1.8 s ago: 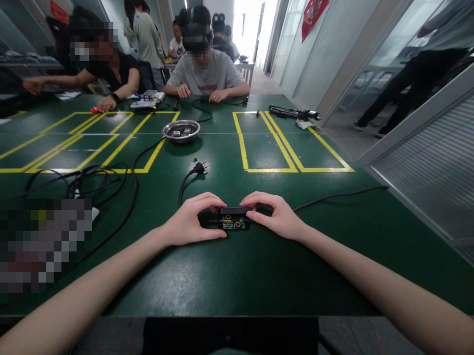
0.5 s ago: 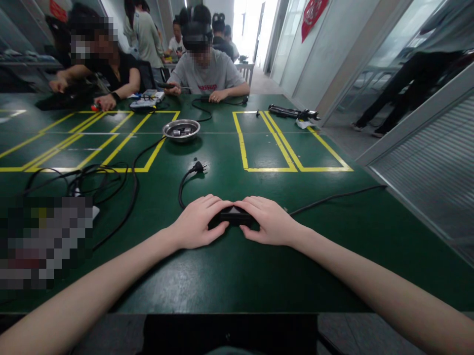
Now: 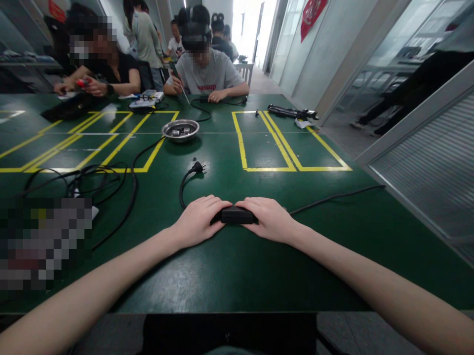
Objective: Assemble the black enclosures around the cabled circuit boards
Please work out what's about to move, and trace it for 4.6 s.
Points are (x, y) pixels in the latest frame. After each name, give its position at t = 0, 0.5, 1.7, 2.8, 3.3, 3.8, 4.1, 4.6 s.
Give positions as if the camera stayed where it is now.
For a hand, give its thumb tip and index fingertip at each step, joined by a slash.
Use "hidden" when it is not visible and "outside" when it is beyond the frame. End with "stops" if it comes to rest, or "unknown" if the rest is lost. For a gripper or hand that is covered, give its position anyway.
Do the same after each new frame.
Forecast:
circuit board with power cable: (236, 217) (236, 217) (234, 218) (235, 220) (237, 216) (327, 148) (348, 144) hidden
black enclosure top cover: (236, 213) (236, 213) (235, 215) (235, 217) (239, 212) (327, 147) (348, 143) hidden
black enclosure bottom shell: (236, 221) (236, 221) (235, 222) (235, 224) (238, 219) (324, 151) (345, 148) hidden
left hand: (226, 220)/(231, 209) (227, 218)/(230, 211) (233, 224)/(232, 212) (229, 220)/(230, 209) (224, 212)/(232, 198) (218, 211)/(229, 200) (217, 211)/(226, 201) (219, 215)/(227, 204)
right hand: (238, 220)/(234, 211) (236, 223)/(234, 213) (234, 225)/(234, 213) (240, 228)/(234, 214) (241, 224)/(241, 214) (317, 153)/(327, 152) (339, 149)/(349, 146) unknown

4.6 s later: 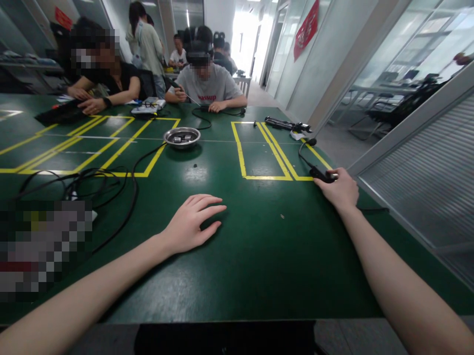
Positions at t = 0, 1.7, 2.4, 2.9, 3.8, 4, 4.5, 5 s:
circuit board with power cable: hidden (319, 175) (239, 243) (236, 231) (231, 226) (232, 231) (230, 223) (229, 217)
black enclosure top cover: hidden (312, 174) (233, 226) (230, 212) (230, 212) (230, 212) (226, 207) (226, 202)
black enclosure bottom shell: hidden (313, 179) (243, 263) (243, 263) (243, 263) (243, 263) (242, 251) (232, 230)
left hand: (219, 221)/(227, 210) (219, 224)/(226, 217) (229, 248)/(225, 242) (221, 237)/(226, 226) (215, 224)/(220, 221) (215, 228)/(222, 223) (219, 223)/(221, 221) (218, 217)/(219, 216)

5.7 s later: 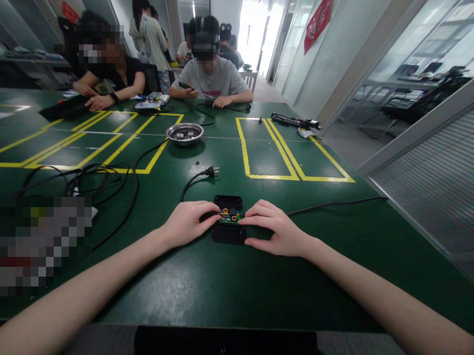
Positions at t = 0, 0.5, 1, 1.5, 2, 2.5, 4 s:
black enclosure bottom shell: (229, 234) (229, 234) (229, 234) (231, 225) stops
left hand: (219, 216)/(220, 215) (210, 215)/(213, 215) (209, 221)/(209, 222) (212, 220)/(213, 222) (213, 220)/(211, 226) (213, 218)/(210, 225) (218, 210)/(216, 211)
right hand: (243, 240)/(237, 226) (253, 217)/(249, 217) (252, 220)/(248, 220) (252, 215)/(249, 221) (249, 217)/(247, 223) (246, 216)/(250, 221) (245, 210)/(240, 204)

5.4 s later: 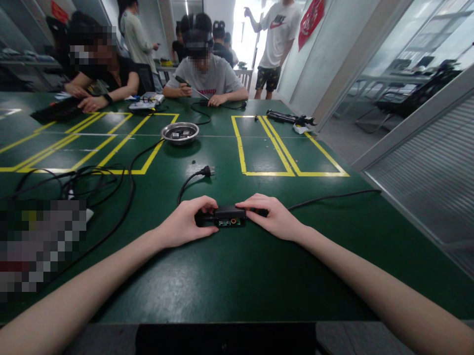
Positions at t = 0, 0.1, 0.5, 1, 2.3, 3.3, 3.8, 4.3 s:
left hand: (215, 229)/(218, 212) (215, 229)/(217, 213) (215, 227)/(214, 219) (218, 222)/(223, 209) (230, 231)/(228, 216) (227, 216)/(230, 217) (231, 223)/(228, 206) (229, 217)/(228, 206)
right hand: (246, 211)/(232, 209) (247, 212)/(233, 210) (247, 222)/(233, 213) (243, 221)/(232, 208) (234, 230)/(230, 219) (247, 220)/(229, 214) (235, 220)/(234, 212) (239, 223)/(226, 205)

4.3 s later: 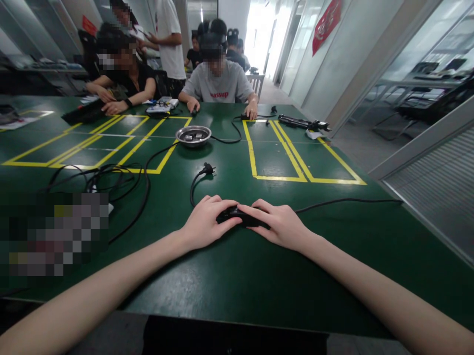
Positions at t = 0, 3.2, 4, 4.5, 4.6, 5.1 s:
circuit board with power cable: (238, 217) hidden (244, 235) (242, 229) (243, 227) (241, 222)
black enclosure bottom shell: (241, 223) hidden (251, 253) (250, 244) stops
left hand: (238, 219)/(238, 208) (229, 225)/(238, 220) (236, 240)/(236, 231) (232, 231)/(235, 226) (231, 228)/(235, 223) (231, 230)/(232, 218)

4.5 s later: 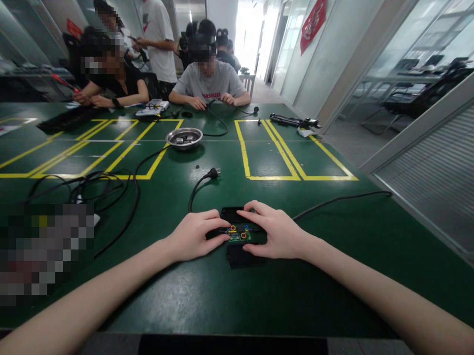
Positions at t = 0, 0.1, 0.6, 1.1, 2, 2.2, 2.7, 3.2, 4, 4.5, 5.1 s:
circuit board with power cable: (238, 233) (238, 231) (237, 226) (236, 224) (239, 233) (239, 229) (237, 223) (234, 229) (233, 228) (235, 228) (235, 224)
black enclosure bottom shell: (244, 256) (244, 256) (244, 256) (244, 256) (244, 256) (244, 256) (244, 256) (244, 256) (235, 233) (236, 233) (236, 229)
left hand: (227, 236)/(231, 230) (227, 233)/(230, 227) (227, 234)/(227, 222) (227, 230)/(227, 220) (230, 245)/(230, 231) (226, 242)/(228, 234) (221, 225)/(222, 225) (214, 231)/(215, 231) (216, 229)/(218, 230) (216, 231)/(219, 234) (216, 224)/(219, 228)
right hand: (245, 247)/(235, 215) (244, 246)/(234, 216) (240, 240)/(234, 212) (244, 235)/(236, 210) (257, 231)/(268, 231) (257, 225)/(267, 226) (255, 221)/(265, 224) (252, 227)/(262, 229) (251, 222)/(251, 227) stops

